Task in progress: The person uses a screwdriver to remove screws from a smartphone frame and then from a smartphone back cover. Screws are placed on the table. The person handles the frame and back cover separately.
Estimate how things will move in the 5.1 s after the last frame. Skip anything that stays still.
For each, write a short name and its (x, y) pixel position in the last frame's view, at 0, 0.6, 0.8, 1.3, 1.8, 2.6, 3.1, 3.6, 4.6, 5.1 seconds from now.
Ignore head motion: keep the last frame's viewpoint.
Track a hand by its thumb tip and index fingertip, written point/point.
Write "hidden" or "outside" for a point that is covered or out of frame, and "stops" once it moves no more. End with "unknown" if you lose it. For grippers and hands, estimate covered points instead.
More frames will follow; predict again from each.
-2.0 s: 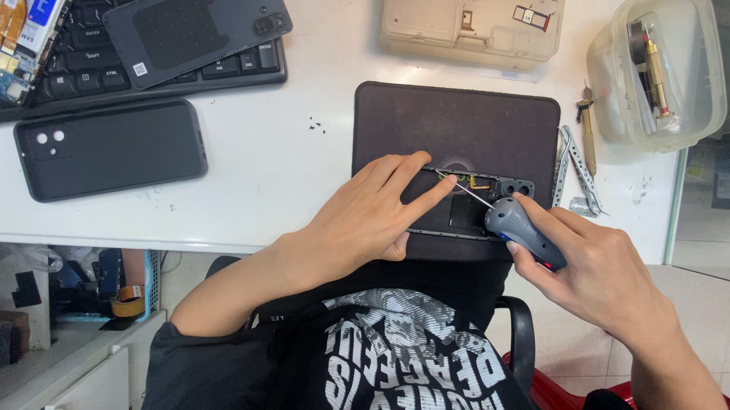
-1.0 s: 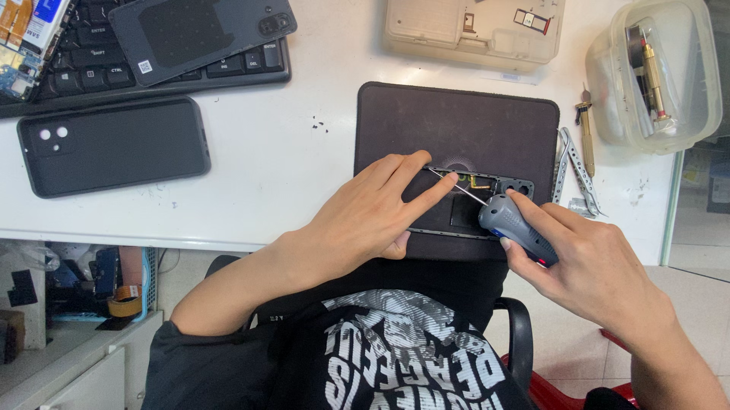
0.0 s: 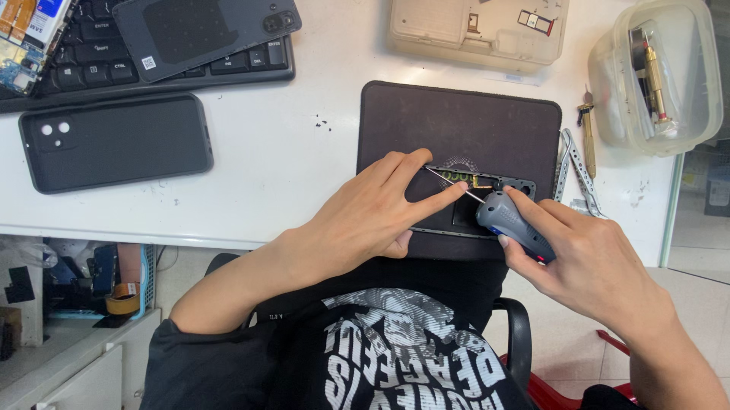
left hand: (399, 231)/(465, 184) (398, 229)/(463, 186) (395, 230)/(458, 182) (397, 233)/(455, 179) (397, 232)/(453, 176) (394, 229)/(447, 172) (394, 228)/(445, 171) (400, 236)/(418, 158) (399, 234)/(410, 198) (398, 233)/(409, 197)

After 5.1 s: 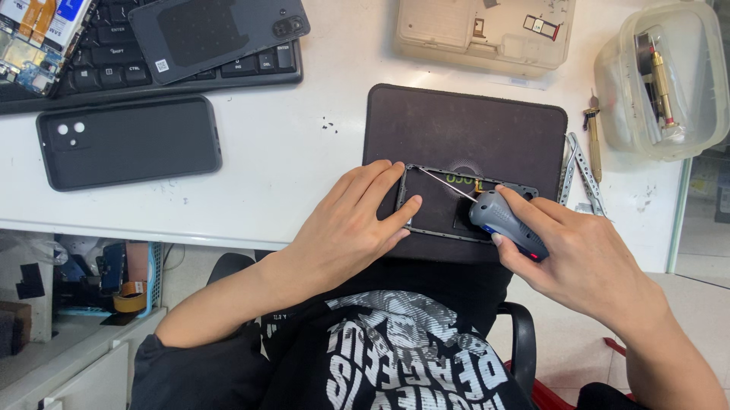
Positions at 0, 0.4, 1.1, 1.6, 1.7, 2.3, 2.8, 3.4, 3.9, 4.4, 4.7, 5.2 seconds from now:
gray electric screwdriver: (503, 221) (503, 222) (481, 236) (486, 236) (486, 235) (485, 234) (508, 248) (490, 268) (524, 248) (523, 247) (531, 242) (550, 190)
left hand: (402, 236)/(414, 200) (403, 235)/(414, 199) (408, 236)/(417, 200) (407, 237)/(416, 198) (407, 237)/(417, 199) (408, 235)/(417, 198) (421, 225)/(418, 185) (358, 144)/(377, 149) (317, 134)/(321, 114) (316, 145)/(318, 108) (369, 196)/(376, 163) (410, 208)/(417, 175)
right hand: (495, 241)/(500, 187) (496, 241)/(501, 188) (471, 255)/(488, 202) (479, 254)/(495, 205) (475, 254)/(494, 204) (473, 253)/(490, 199) (502, 263)/(507, 215) (491, 288)/(485, 242) (523, 262)/(514, 224) (525, 263)/(514, 226) (527, 259)/(533, 216) (537, 203)/(565, 162)

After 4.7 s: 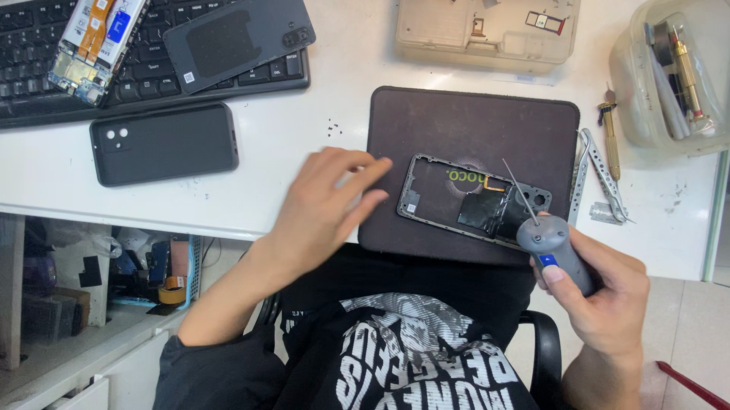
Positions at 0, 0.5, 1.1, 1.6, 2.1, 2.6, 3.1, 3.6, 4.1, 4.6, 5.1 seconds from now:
gray electric screwdriver: (550, 246) (568, 190) (537, 223) (533, 226) (532, 222) (526, 222) (527, 222) (524, 221) (522, 220) (544, 204) (555, 192)
dark gray smartphone frame: (473, 203) (475, 206) (452, 215) (466, 216) (468, 217) (466, 217) (466, 217) (466, 217) (466, 215) (450, 218) (435, 219)
left hand: (378, 196)/(384, 164) (420, 208)/(425, 175) (428, 209)/(425, 168) (432, 214)/(451, 158) (432, 214)/(472, 156) (430, 215)/(471, 159) (433, 216)/(473, 160) (433, 215)/(473, 159) (431, 215)/(474, 158) (419, 214)/(438, 167) (405, 204)/(425, 169)
right hand: (545, 263)/(552, 218) (554, 204)/(584, 161) (526, 240)/(541, 190) (524, 245)/(544, 196) (521, 238)/(545, 192) (516, 239)/(538, 193) (517, 239)/(540, 194) (514, 238)/(537, 190) (507, 236)/(533, 190) (534, 227)/(546, 175) (555, 219)/(556, 163)

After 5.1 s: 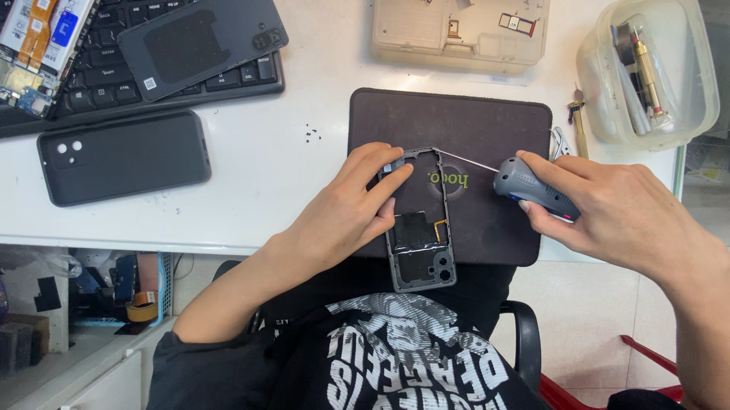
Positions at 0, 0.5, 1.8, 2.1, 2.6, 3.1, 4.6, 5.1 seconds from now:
right hand: (531, 213)/(529, 159) (530, 206)/(530, 151) (532, 210)/(537, 155) (527, 210)/(534, 155) (529, 210)/(534, 155) (531, 209)/(536, 154) (527, 210)/(528, 157) (512, 211)/(517, 154)

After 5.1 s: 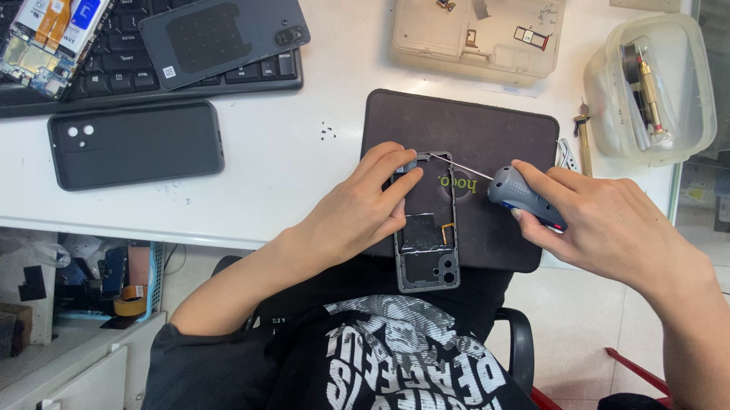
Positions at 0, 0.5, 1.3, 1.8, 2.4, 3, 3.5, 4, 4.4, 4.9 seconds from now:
gray electric screwdriver: (522, 195) (521, 196) (523, 199) (519, 198) (510, 206) (510, 205) (511, 201) (509, 203) stops
right hand: (514, 218)/(521, 163) (513, 218)/(520, 165) (516, 222)/(523, 167) (512, 222)/(518, 165) (505, 227)/(510, 172) (504, 227)/(512, 173) (509, 225)/(515, 173) (509, 227)/(516, 173) (504, 228)/(512, 170) (502, 230)/(510, 173)

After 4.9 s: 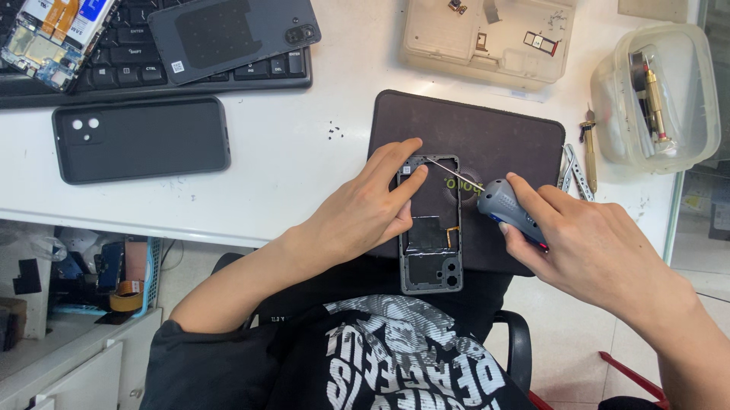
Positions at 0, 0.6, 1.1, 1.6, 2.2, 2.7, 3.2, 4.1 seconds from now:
gray electric screwdriver: (509, 210) (509, 210) (509, 210) (503, 208) (502, 208) (507, 208) (514, 213) (506, 251)
dark gray smartphone frame: (430, 224) (430, 224) (430, 224) (430, 224) (430, 224) (431, 225) (437, 211) (430, 210)
left hand: (404, 207)/(417, 171) (405, 205)/(419, 169) (404, 206)/(419, 170) (403, 206)/(419, 170) (406, 206)/(419, 168) (405, 206)/(420, 168) (419, 192)/(409, 173) (354, 135)/(367, 137)
right hand: (504, 233)/(513, 177) (505, 232)/(512, 176) (505, 234)/(513, 179) (498, 231)/(504, 174) (496, 231)/(503, 175) (502, 231)/(509, 173) (508, 231)/(507, 185) (508, 262)/(487, 226)

